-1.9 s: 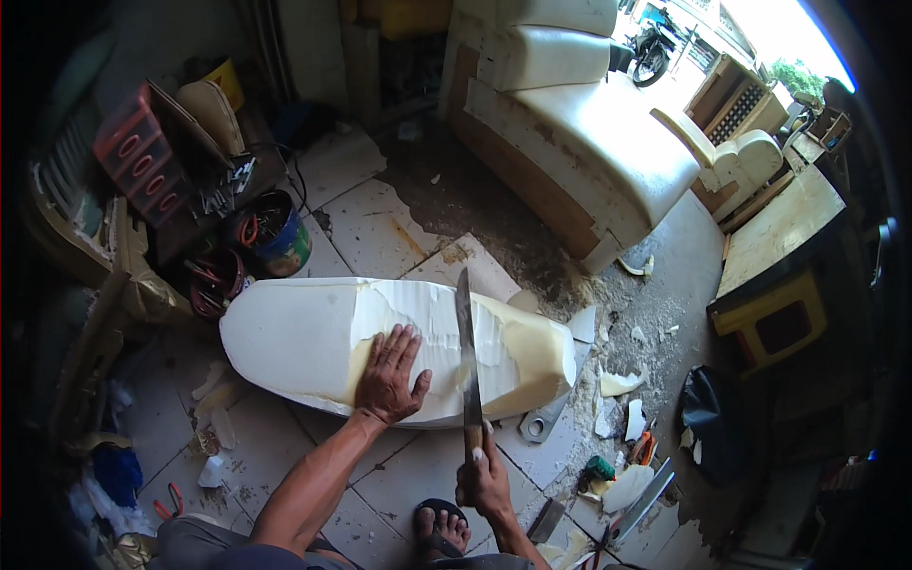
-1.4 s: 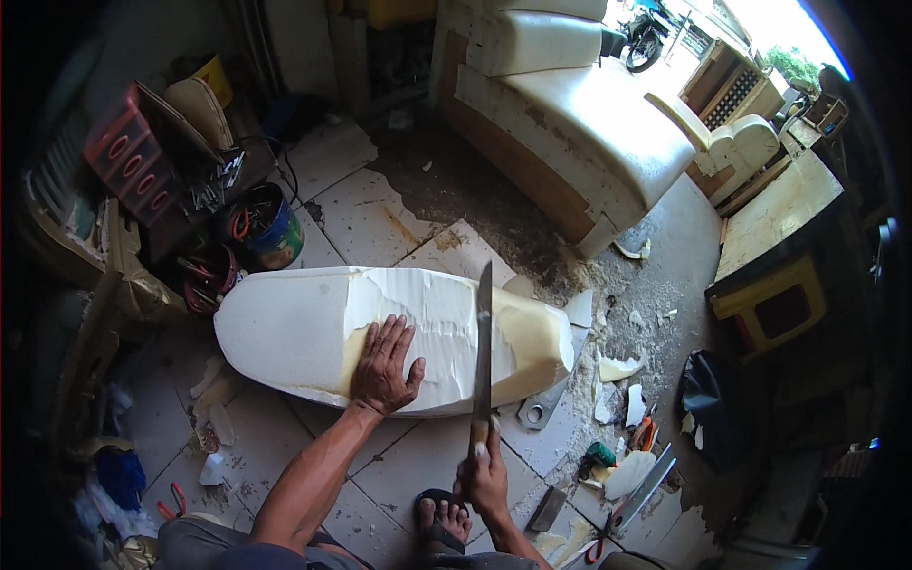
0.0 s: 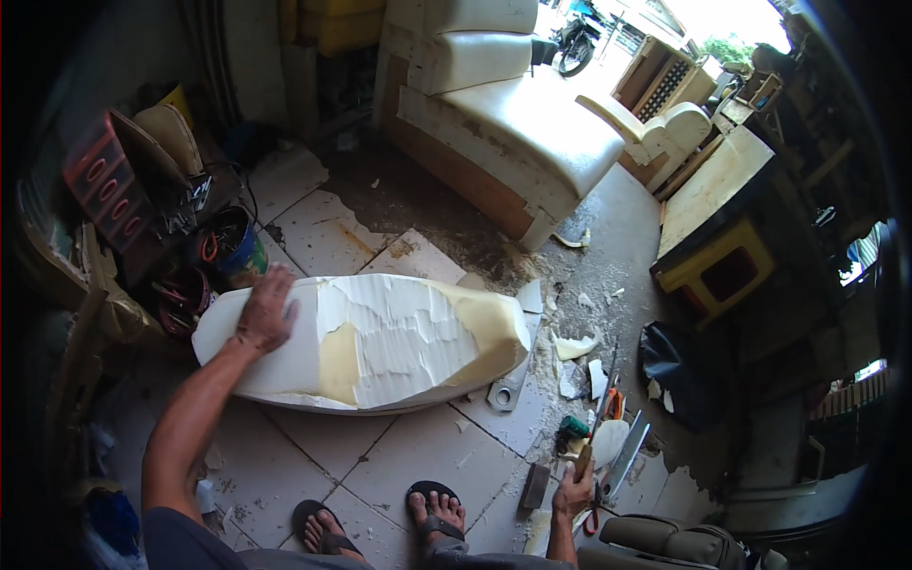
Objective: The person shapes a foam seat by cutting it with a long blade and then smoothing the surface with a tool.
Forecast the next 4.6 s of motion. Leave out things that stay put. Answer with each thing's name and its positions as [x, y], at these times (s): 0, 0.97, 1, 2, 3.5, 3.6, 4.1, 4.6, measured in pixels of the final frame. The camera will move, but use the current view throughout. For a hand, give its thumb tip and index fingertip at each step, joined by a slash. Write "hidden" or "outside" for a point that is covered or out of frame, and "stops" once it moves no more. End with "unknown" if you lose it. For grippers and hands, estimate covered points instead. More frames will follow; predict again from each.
white foam motorcycle seat: [363, 342] [363, 355] [369, 356] [401, 366] [386, 406] [383, 407] [395, 433] [409, 439]
long knife with wooden handle: [594, 432] [609, 457] stops
flat metal rasp with ring hole: [513, 370] [513, 370] [513, 370] [513, 370] [501, 371] [454, 361] [448, 363] [421, 393]
dark red bucket of tools: [181, 304] [187, 335] [192, 329] [212, 364] stops
left hand: [292, 307]/[289, 278] [245, 326]/[244, 327] [248, 327]/[246, 329] [313, 383]/[299, 370] [315, 446]/[311, 425] [316, 445]/[311, 423] [330, 502]/[298, 467] [363, 537]/[300, 488]
right hand: [569, 466]/[592, 457] [396, 458]/[405, 439] [393, 463]/[401, 444] [487, 473]/[504, 458] [504, 417]/[504, 394] [485, 404]/[489, 373] [425, 358]/[433, 343] [393, 408]/[400, 401]

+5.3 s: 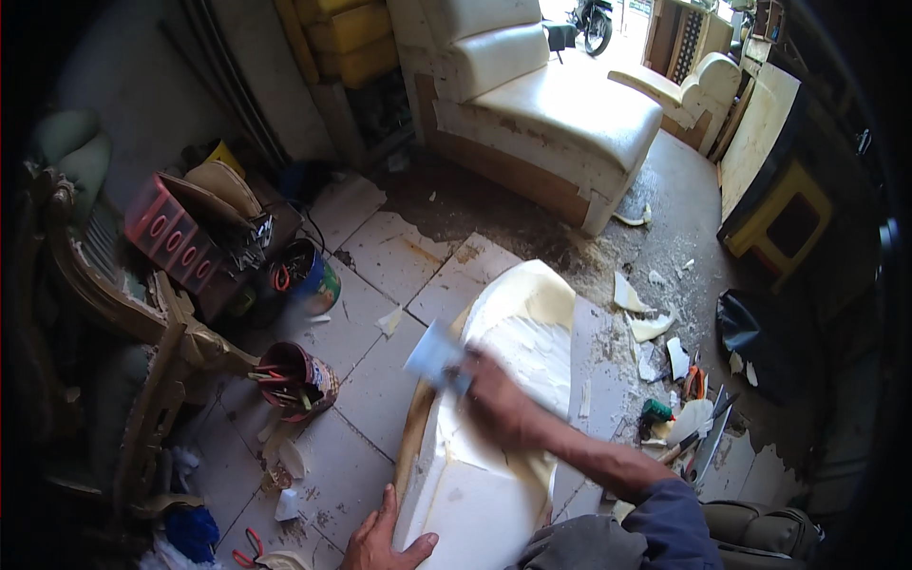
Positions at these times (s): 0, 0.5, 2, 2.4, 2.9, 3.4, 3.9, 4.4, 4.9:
white foam motorcycle seat: [492, 432] [492, 430] [497, 416] [484, 419] [449, 386] [452, 381] [431, 382] [437, 379] [442, 378]
flat metal rasp with ring hole: [477, 390] [476, 395] [469, 418] [529, 336] [497, 388] [557, 305] [512, 383] [525, 362] [507, 392]
dark red bucket of tools: [296, 380] [296, 380] [296, 380] [296, 380] [296, 380] [296, 380] [296, 380] [289, 358] [278, 327]
left hand: [433, 539]/[388, 487] [436, 536]/[386, 479] [451, 537]/[395, 484] [431, 529]/[388, 472] [388, 424]/[357, 398] [392, 413]/[368, 381] [369, 392]/[351, 362] [283, 366]/[299, 373] [407, 358]/[384, 335]
right hand: [485, 369]/[477, 348] [488, 368]/[474, 348] [482, 376]/[476, 363] [503, 345]/[501, 333] [484, 375]/[480, 359] [514, 345]/[507, 328] [505, 377]/[500, 362] [511, 363]/[509, 353] [481, 390]/[487, 378]

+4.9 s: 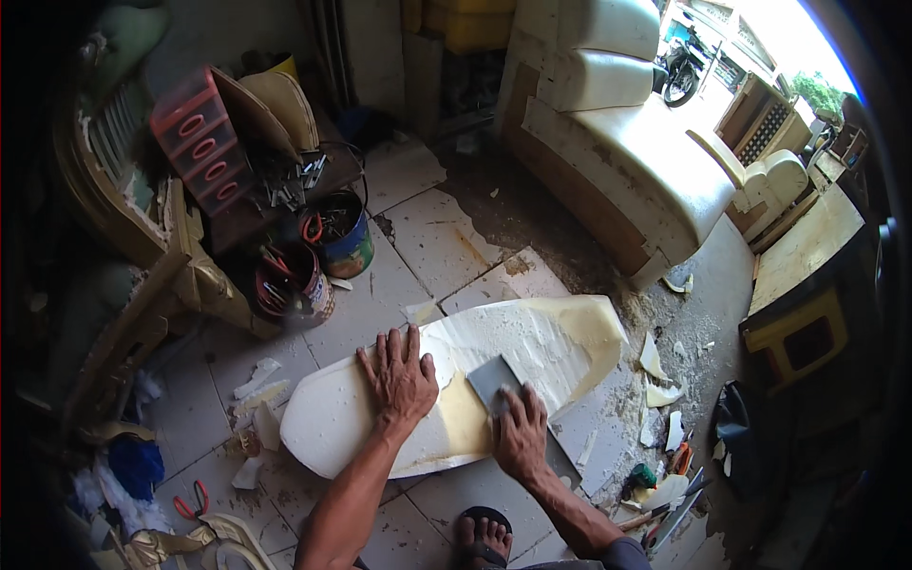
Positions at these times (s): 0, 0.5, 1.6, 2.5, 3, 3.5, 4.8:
flat metal rasp with ring hole: [523, 422] [550, 381] [529, 441] [563, 377] [506, 371] [508, 355] [462, 357]
left hand: [426, 356]/[408, 323] [427, 364]/[409, 324] [427, 363]/[411, 325] [423, 370]/[408, 335] [410, 372]/[394, 335] [414, 373]/[394, 335] [420, 379]/[400, 342]
right hand: [493, 410]/[501, 399] [515, 397]/[519, 377] [534, 419]/[535, 398] [529, 381]/[539, 361] [500, 355]/[498, 334] [485, 335]/[487, 317] [452, 366]/[449, 346]

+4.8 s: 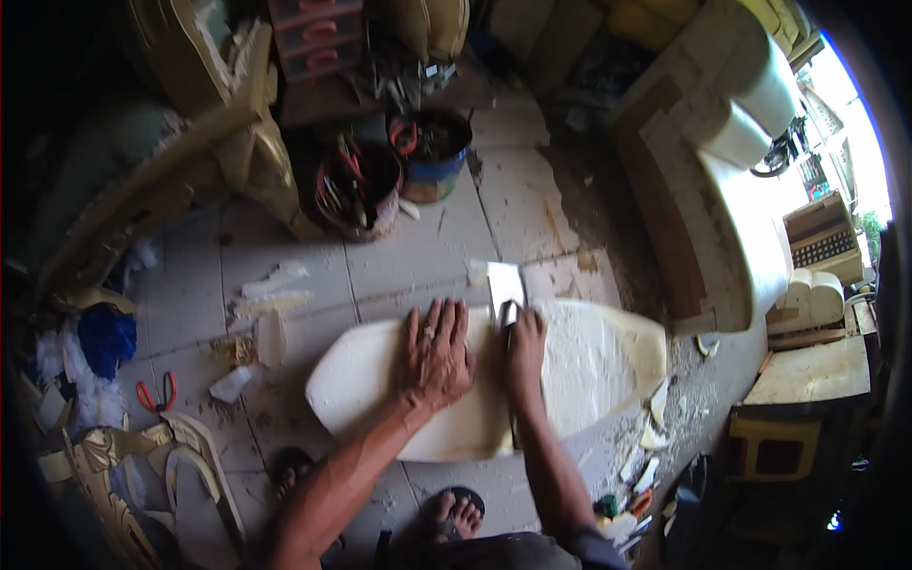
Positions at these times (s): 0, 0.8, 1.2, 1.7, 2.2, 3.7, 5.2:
white foam motorcycle seat: [487, 380] [488, 388] [492, 380] [494, 385] [495, 382] [501, 382] [506, 381]
flat metal rasp with ring hole: [517, 349] [520, 395] [532, 351] [524, 399] [544, 355] [535, 379] [566, 372]
right hand: [503, 354]/[509, 333] [507, 377]/[513, 358] [515, 348]/[523, 330] [513, 375]/[515, 363] [527, 349]/[530, 331] [535, 351]/[532, 341] [540, 346]/[540, 337]

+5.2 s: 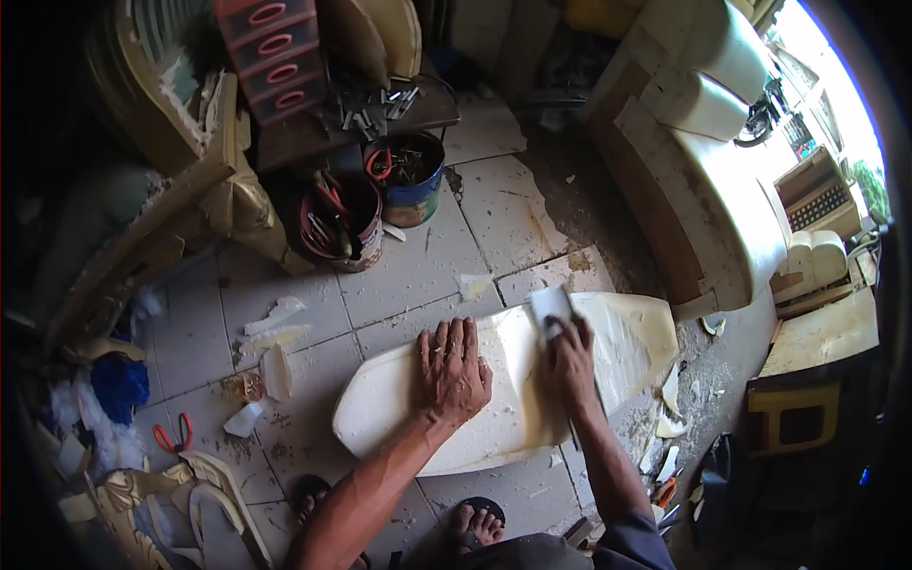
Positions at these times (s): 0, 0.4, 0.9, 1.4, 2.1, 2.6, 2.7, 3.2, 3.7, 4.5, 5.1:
white foam motorcycle seat: [506, 380] [517, 377] [525, 371] [525, 367] [524, 366] [517, 367] [525, 368] [526, 373] [524, 376] [523, 375] [524, 364]
flat metal rasp with ring hole: [567, 363] [549, 345] [572, 343] [570, 332] [567, 361] [553, 386] [580, 388] [572, 396] [619, 395] [556, 445] [554, 434]
left hand: [478, 359]/[467, 317] [478, 358]/[466, 316] [472, 358]/[463, 318] [462, 358]/[457, 318] [462, 361]/[457, 323] [463, 357]/[458, 318] [460, 357]/[456, 317] [464, 358]/[459, 317] [465, 358]/[461, 318] [469, 356]/[462, 317] [472, 333]/[470, 294]
right hand: [537, 341]/[536, 332] [525, 336]/[526, 326] [541, 319]/[542, 308] [533, 314]/[532, 303] [562, 343]/[562, 327] [561, 373]/[565, 357] [577, 374]/[580, 357] [567, 386]/[576, 366] [571, 405]/[578, 387] [568, 417]/[576, 402] [522, 462]/[554, 429]

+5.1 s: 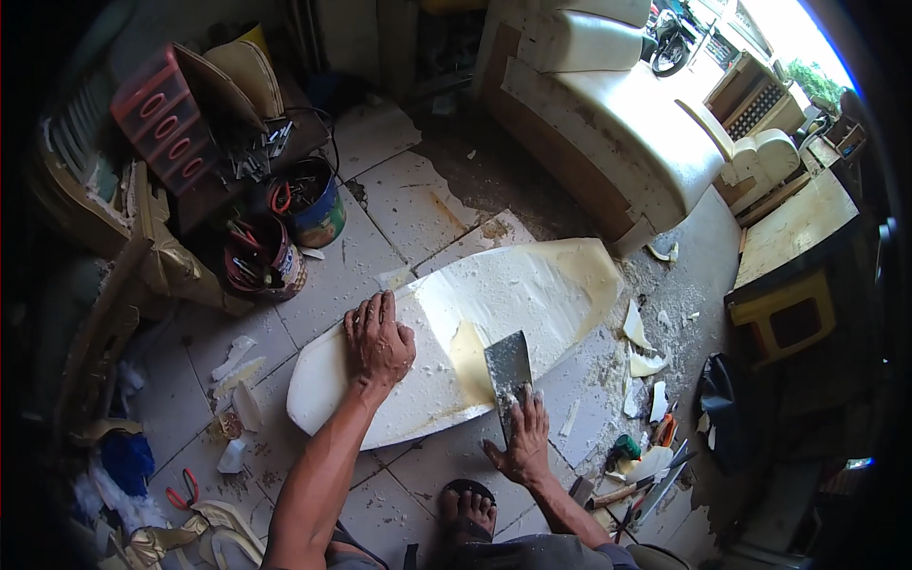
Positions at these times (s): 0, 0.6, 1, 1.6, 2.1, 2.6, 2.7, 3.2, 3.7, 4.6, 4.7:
flat metal rasp with ring hole: [514, 403] [470, 376] [497, 384] [528, 357] [557, 420] [572, 318] [574, 353] [580, 355] [586, 324] [595, 318] [600, 317]
left hand: [396, 328]/[385, 293] [401, 329]/[388, 292] [405, 334]/[391, 296] [409, 331]/[395, 295] [411, 331]/[398, 295] [416, 340]/[401, 303] [414, 336]/[400, 300] [414, 332]/[399, 294] [422, 330]/[410, 292] [421, 321]/[406, 289] [427, 321]/[412, 289]
right hand: [493, 439]/[511, 399] [489, 445]/[479, 413] [513, 445]/[503, 419] [542, 443]/[534, 413] [555, 443]/[549, 413] [576, 408]/[571, 378] [576, 420]/[572, 388] [591, 389]/[585, 358] [587, 391]/[585, 360] [599, 365]/[593, 335] [585, 375]/[587, 348]

